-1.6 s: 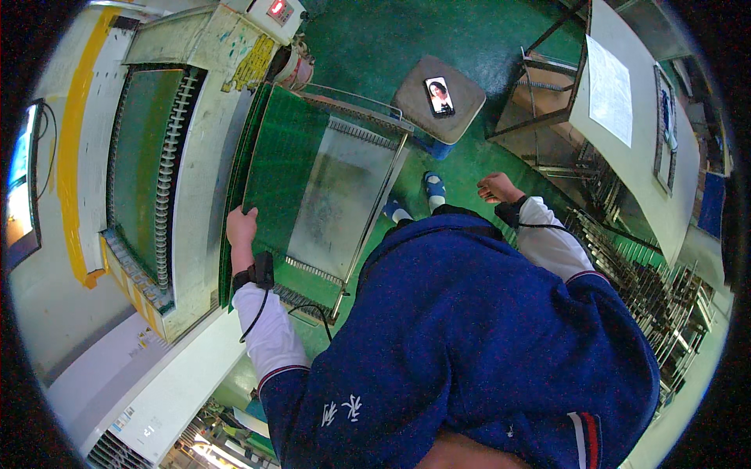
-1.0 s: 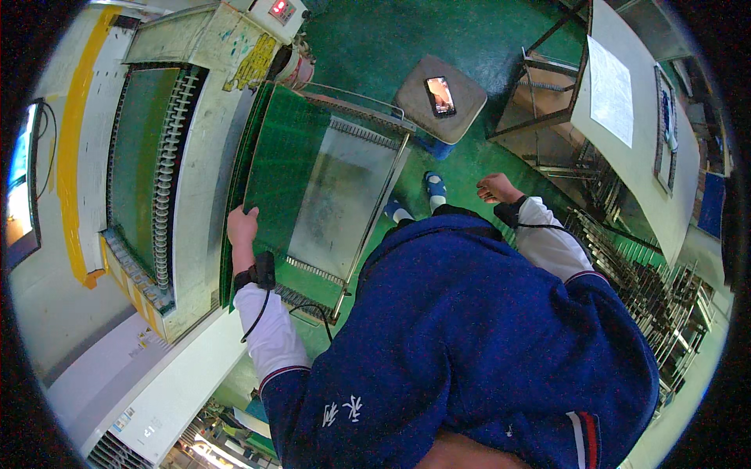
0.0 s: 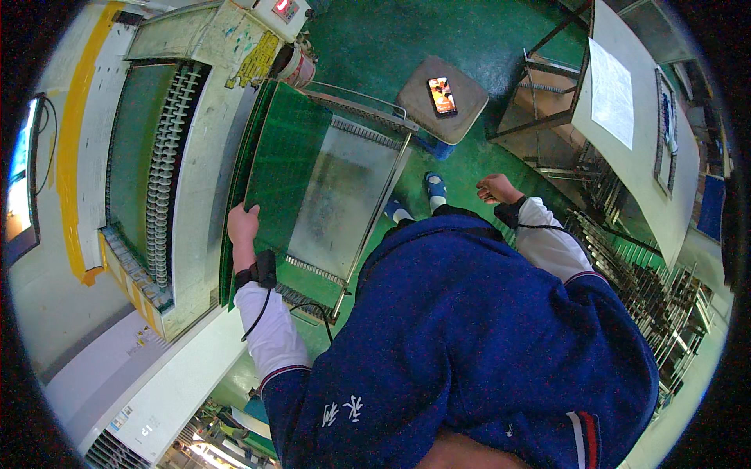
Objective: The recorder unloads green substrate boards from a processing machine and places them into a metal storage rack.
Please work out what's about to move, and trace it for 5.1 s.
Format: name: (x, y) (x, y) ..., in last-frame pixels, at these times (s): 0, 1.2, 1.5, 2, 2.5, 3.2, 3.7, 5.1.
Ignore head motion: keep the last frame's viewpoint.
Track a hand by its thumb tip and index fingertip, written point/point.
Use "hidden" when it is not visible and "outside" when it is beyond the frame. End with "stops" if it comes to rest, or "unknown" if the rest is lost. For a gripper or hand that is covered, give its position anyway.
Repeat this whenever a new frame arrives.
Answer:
green substrate board: hidden (279, 179) (236, 171) (163, 211) (164, 223) (151, 214) (178, 170) (146, 193)
right hand: (481, 182)/(478, 186) (478, 182)/(481, 185) (477, 179)/(482, 182) (461, 175)/(463, 172) (471, 162)/(473, 166) (474, 160)/(478, 164) (481, 171)/(482, 173) (473, 176)/(480, 180)

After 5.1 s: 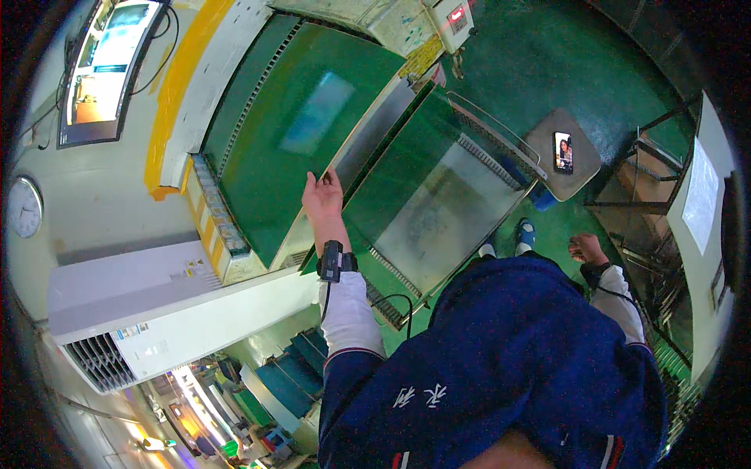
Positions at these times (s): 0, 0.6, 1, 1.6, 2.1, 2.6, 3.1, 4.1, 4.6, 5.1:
green substrate board: (296, 135) (302, 124) (331, 114) stops
left hand: (308, 175)/(314, 170) (304, 168)/(311, 162) (317, 173)/(326, 166) (378, 202)/(369, 185) (385, 202)/(373, 184) (372, 195)/(360, 182) (369, 193)/(356, 184) (370, 192)/(362, 185) stops
right hand: (574, 238)/(578, 243) (574, 250)/(576, 251) (571, 243)/(569, 245) (568, 248)/(568, 243) (574, 241)/(577, 245) (576, 249)/(573, 246) stops

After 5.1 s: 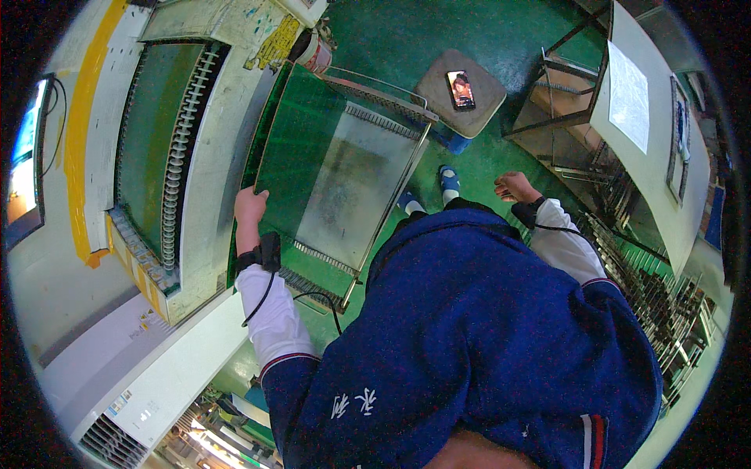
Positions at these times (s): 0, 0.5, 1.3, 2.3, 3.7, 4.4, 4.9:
green substrate board: (293, 159) (284, 168) (195, 199) (242, 192) (210, 167) (201, 164) (201, 159)
left hand: (266, 192)/(260, 189) (251, 194)/(245, 191) (185, 310)/(182, 291) (248, 289)/(254, 281) (220, 226)/(222, 213) (213, 220)/(216, 209) (211, 210)/(214, 198)
right hand: (499, 180)/(500, 181) (496, 178)/(495, 179) (479, 164)/(484, 166) (487, 157)/(494, 160) (494, 173)/(499, 175) (491, 166)/(493, 171) (496, 177)/(504, 177)

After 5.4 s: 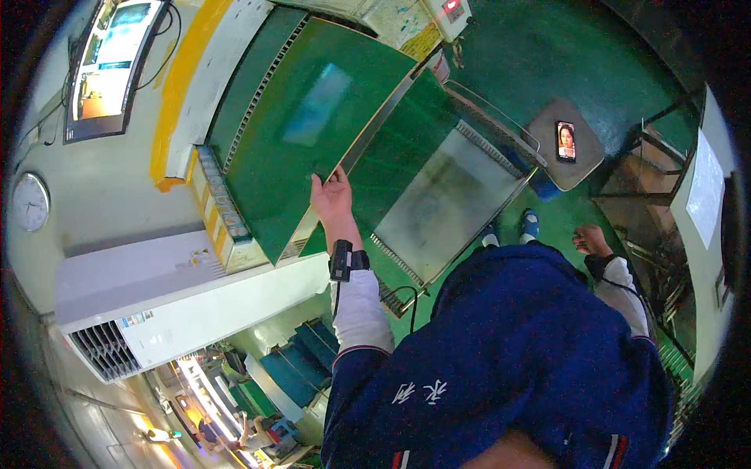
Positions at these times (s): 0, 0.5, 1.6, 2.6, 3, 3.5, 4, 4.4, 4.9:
green substrate board: (305, 123) (308, 125) (309, 116) (285, 112) (289, 97) stops
left hand: (312, 177)/(318, 167) (304, 176)/(312, 165) (301, 160)/(309, 150) (300, 153)/(316, 148) (298, 148)/(321, 144) (364, 174)/(358, 172) stops

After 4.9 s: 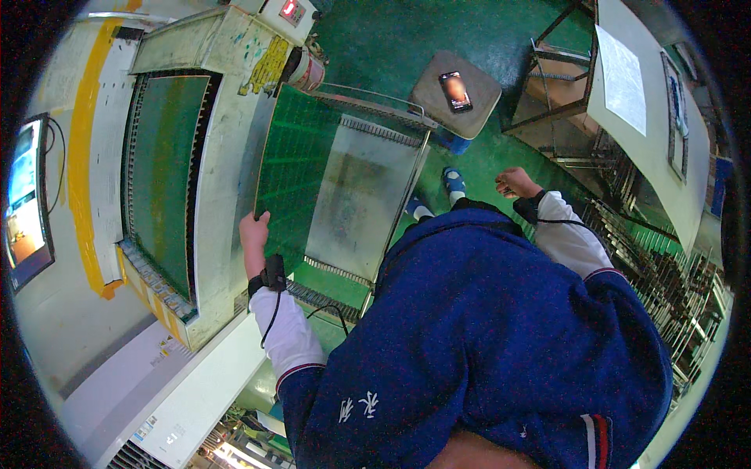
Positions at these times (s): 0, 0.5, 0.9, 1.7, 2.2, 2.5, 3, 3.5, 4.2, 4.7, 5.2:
green substrate board: (293, 181) (294, 180) (294, 180) (292, 181) (197, 194) (163, 246) (254, 204) (260, 209) (235, 205) (215, 195) (213, 191)
left hand: (266, 213)/(259, 215) (270, 214)/(263, 214) (269, 214)/(262, 213) (267, 216)/(260, 217) (167, 279)/(163, 270) (168, 347)/(167, 330) (251, 313)/(248, 295) (275, 308)/(273, 296) (261, 288)/(261, 275) (242, 259)/(245, 247) (236, 246)/(238, 234)
right hand: (500, 175)/(497, 180) (503, 176)/(500, 180) (504, 177)/(501, 181) (501, 177)/(500, 181) (483, 173)/(486, 176) (475, 164)/(478, 169) (488, 169)/(491, 166) (487, 156)/(493, 157) (491, 155)/(498, 158) (496, 164)/(505, 166) (494, 162)/(500, 165)

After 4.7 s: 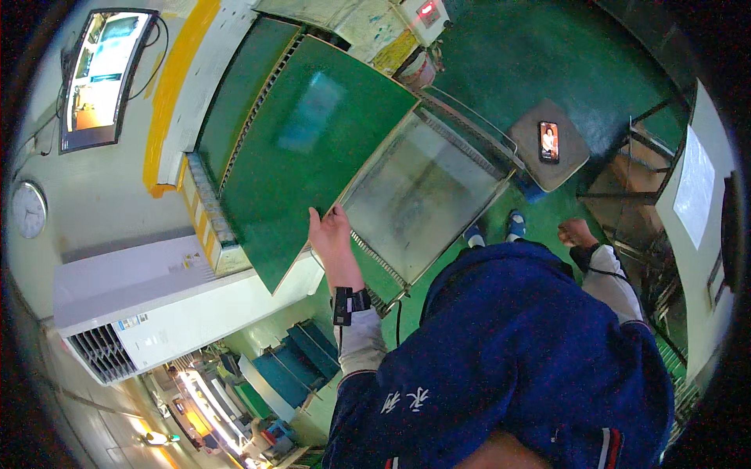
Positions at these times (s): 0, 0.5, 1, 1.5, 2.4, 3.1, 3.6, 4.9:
green substrate board: (305, 147) (304, 141) (296, 139) (295, 135) (288, 130) (285, 126) (280, 124) (270, 121)
left hand: (309, 211)/(315, 202) (307, 198)/(313, 188) (302, 186)/(308, 176) (295, 184)/(302, 173) (290, 174)/(296, 164) (285, 168)/(293, 158) (282, 167)/(292, 156) (271, 164)/(286, 153)
right hand: (562, 225)/(568, 229) (560, 221)/(564, 227) (561, 244)/(564, 239) (557, 232)/(558, 236) (556, 236)/(553, 238) (555, 237)/(554, 240) (556, 246)/(562, 245) (555, 249)/(557, 244)

